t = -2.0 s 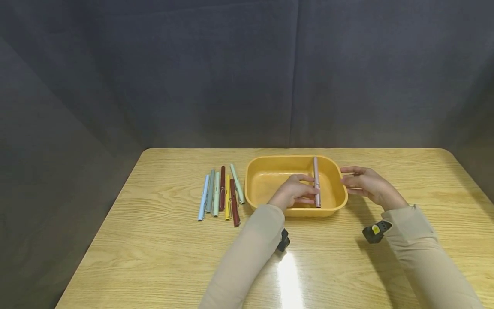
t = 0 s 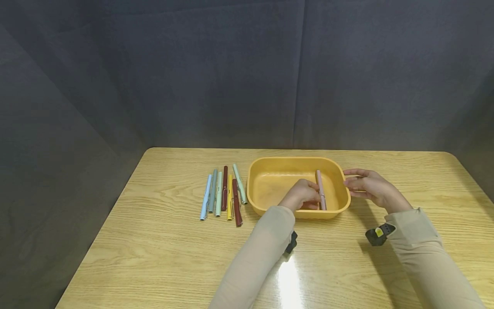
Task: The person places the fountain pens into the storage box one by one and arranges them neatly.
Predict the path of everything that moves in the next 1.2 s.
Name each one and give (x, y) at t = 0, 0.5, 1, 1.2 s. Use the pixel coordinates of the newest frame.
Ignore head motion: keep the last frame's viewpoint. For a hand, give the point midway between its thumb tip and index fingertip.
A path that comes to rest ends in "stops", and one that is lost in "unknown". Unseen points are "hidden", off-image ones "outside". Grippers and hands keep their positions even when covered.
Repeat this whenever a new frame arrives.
left hand: (318, 193) (313, 189) (307, 176) (298, 170)

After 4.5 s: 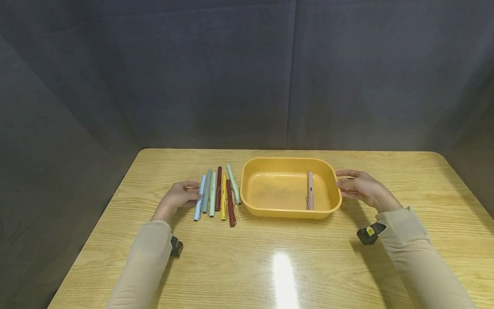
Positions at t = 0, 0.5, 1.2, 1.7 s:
light blue fountain pen: (200, 197) (201, 198) (196, 194) (201, 181)
left hand: (204, 189) (206, 190) (200, 185) (204, 175)

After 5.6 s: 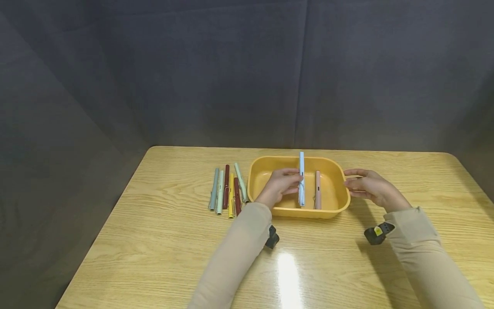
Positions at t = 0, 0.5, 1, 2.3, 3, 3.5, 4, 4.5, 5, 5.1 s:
light blue fountain pen: (302, 179) (308, 184) (310, 186) (311, 189) stops
left hand: (299, 173) (307, 180) (308, 183) (309, 187) (307, 187) (307, 187) (307, 186) (307, 180) (295, 169) (292, 167)

